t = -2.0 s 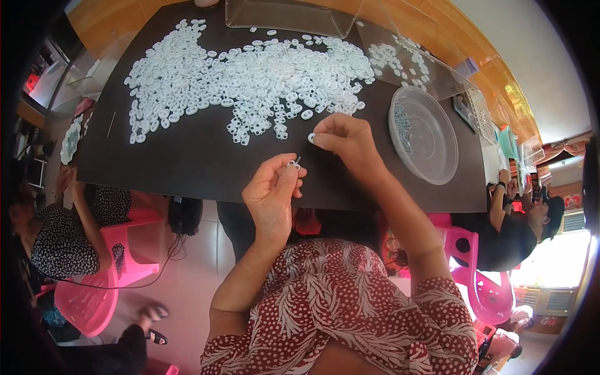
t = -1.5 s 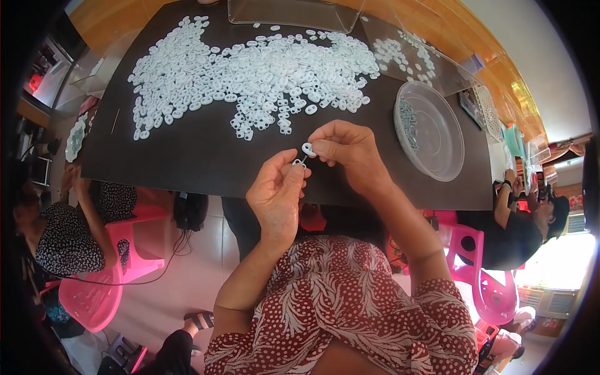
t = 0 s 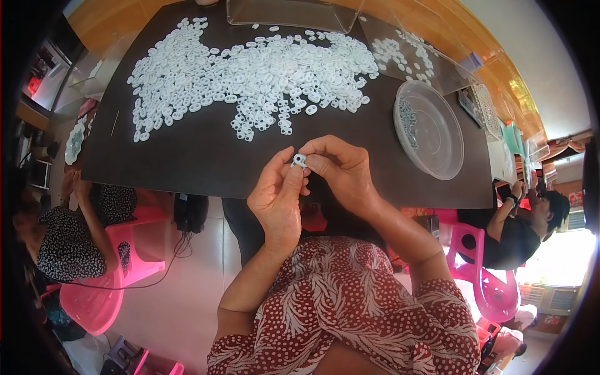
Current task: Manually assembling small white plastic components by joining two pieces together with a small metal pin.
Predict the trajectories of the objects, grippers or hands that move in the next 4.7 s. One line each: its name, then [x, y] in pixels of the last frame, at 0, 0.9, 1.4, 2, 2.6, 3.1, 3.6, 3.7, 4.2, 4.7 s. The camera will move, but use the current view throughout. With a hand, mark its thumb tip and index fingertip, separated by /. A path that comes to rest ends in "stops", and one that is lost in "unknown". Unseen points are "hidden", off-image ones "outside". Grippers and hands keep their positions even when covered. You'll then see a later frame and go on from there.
white oval plastic shell: [299, 159] [304, 163] [302, 171] [299, 171] [303, 176] [303, 178] [304, 177] [307, 176] [415, 35] [423, 10]
white two-hole plastic insert with pin: [297, 166] [306, 170] [303, 176] [300, 177] [303, 181] [304, 181] [304, 179] [307, 178] [415, 36] [423, 11]
left hand: [297, 168]/[293, 151] [295, 166]/[297, 154] [294, 177]/[295, 163] [289, 179]/[291, 164] [293, 185]/[295, 170] [294, 184]/[295, 172] [292, 181]/[295, 169] [294, 180]/[298, 164] [278, 135]/[289, 121] [275, 131]/[281, 127]
right hand: [310, 159]/[306, 156] [312, 173]/[309, 156] [308, 179]/[309, 161] [306, 180]/[307, 161] [302, 182]/[310, 167] [304, 181]/[310, 167] [304, 181]/[310, 169] [311, 179]/[316, 165] [421, 42]/[421, 35] [425, 9]/[426, 7]

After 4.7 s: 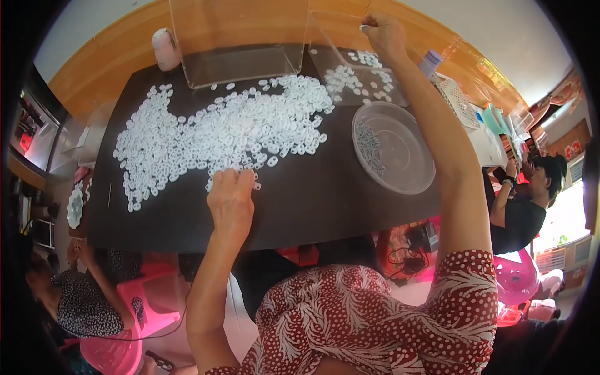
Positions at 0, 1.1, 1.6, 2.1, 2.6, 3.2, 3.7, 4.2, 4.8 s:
white two-hole plastic insert: hidden [276, 206] [284, 205] [287, 211] stops
left hand: [246, 185]/[249, 181] [272, 201]/[273, 200] [285, 206]/[281, 196] [288, 210]/[286, 205] [289, 212]/[286, 206] [290, 213]/[289, 207] stops
right hand: [365, 26]/[366, 23] [351, 150]/[348, 148] [388, 172]/[384, 166] [388, 181]/[387, 175] [390, 171]/[390, 169] [393, 168]/[393, 167] [387, 171]/[388, 168] [383, 153]/[382, 150] [390, 154]/[389, 150]

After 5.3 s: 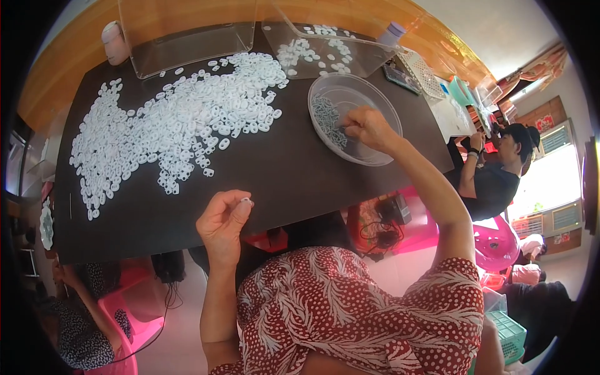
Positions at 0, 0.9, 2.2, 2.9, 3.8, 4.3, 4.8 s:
white two-hole plastic insert: [247, 200] [246, 199] [247, 202] [248, 201] [252, 199] [252, 193] [250, 164]
bunch of small metal pins: hidden hidden hidden hidden [262, 125] [239, 145] [239, 145]
left hand: [248, 203]/[246, 196] [248, 201]/[247, 194] [249, 204]/[247, 197] [250, 203]/[248, 196] [254, 202]/[253, 195] [255, 196]/[253, 191] [250, 168]/[251, 163]
right hand: [352, 129]/[352, 127] [351, 123]/[353, 122] [355, 147]/[350, 129] [341, 133]/[333, 125] [271, 128]/[266, 123] [267, 128]/[262, 121] [278, 171]/[273, 160]

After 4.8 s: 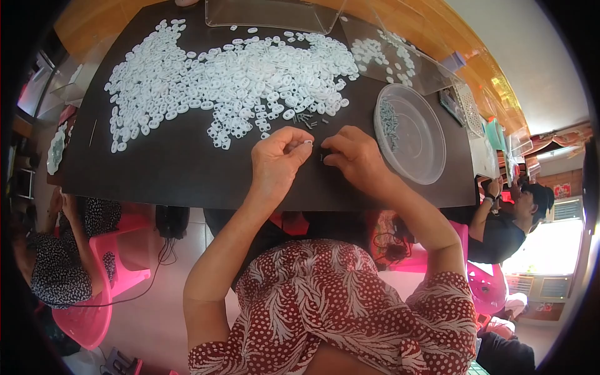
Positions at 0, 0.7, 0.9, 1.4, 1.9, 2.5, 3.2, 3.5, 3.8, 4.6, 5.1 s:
white two-hole plastic insert: [308, 142] [278, 149] [285, 158] [291, 167] [292, 170] [291, 169] [280, 167] [279, 167] [279, 163] [282, 164] [288, 169]
white oval plastic shell: [289, 114] [289, 114] [289, 114] [289, 114] [289, 114] [289, 114] [288, 114] [290, 110] [299, 135] [292, 157] [287, 161]
small metal pin: [319, 144] [318, 151] [319, 152] [299, 165] [297, 171] [292, 168] [287, 167] [286, 166] [287, 164] [288, 164] hidden
left hand: [308, 146]/[310, 141] [278, 150]/[279, 144] [286, 160]/[286, 153] [292, 168]/[293, 159] [291, 174]/[290, 166] [291, 171]/[290, 166] [280, 169]/[280, 159] [280, 167]/[279, 157] [280, 165]/[279, 152] [285, 167]/[285, 157] [284, 168]/[279, 151]
right hand: [330, 157]/[329, 145] [323, 154]/[325, 150] [324, 154]/[327, 151] [304, 164]/[306, 155] [303, 172]/[305, 161] [299, 167]/[300, 159] [298, 117]/[295, 116] [301, 111]/[299, 110] [303, 134]/[297, 131] [299, 155]/[294, 152] [298, 162]/[291, 155]

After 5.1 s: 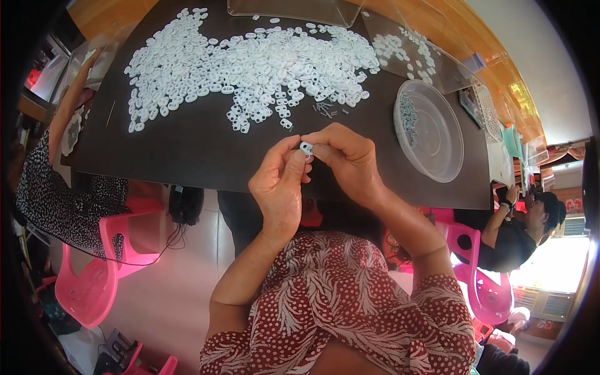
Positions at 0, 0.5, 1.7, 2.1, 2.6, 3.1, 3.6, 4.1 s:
white two-hole plastic insert: [306, 156] [305, 158] [329, 185] [330, 195] [340, 210] [367, 216] [370, 214] [375, 198]
white oval plastic shell: [306, 147] [305, 151] [331, 180] [332, 190] [341, 204] [366, 208] [369, 206] [377, 191]
left hand: [302, 154]/[298, 137] [296, 153]/[295, 136] [319, 184]/[319, 168] [323, 194]/[322, 175] [332, 211]/[329, 190] [363, 217]/[361, 199] [367, 214]/[363, 194] [373, 198]/[372, 179]
right hand: [316, 149]/[310, 142] [310, 168]/[306, 144] [331, 191]/[337, 171] [332, 199]/[339, 182] [338, 215]/[349, 196] [360, 220]/[378, 199] [370, 217]/[380, 197] [380, 193]/[377, 184]

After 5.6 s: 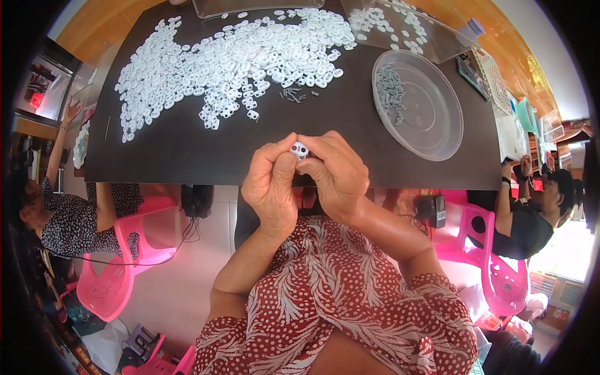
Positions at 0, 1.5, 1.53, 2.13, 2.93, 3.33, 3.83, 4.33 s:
white two-hole plastic insert: [301, 155] outside outside hidden hidden hidden hidden hidden
white oval plastic shell: [299, 149] outside outside hidden hidden hidden hidden hidden
white two-hole plastic insert: [253, 114] [253, 114] [253, 114] [253, 114] hidden hidden hidden [267, 122]
left hand: [288, 156]/[291, 139] [251, 132]/[251, 120] [251, 131]/[251, 119] [241, 119]/[244, 107] [249, 127]/[256, 115] [256, 130]/[259, 122] [264, 125]/[263, 122] [268, 122]/[269, 114]
right hand: [300, 161]/[305, 137] outside outside [285, 112]/[274, 113] [283, 130]/[270, 123] [293, 132]/[283, 128] [293, 128]/[295, 126] [292, 133]/[291, 126]

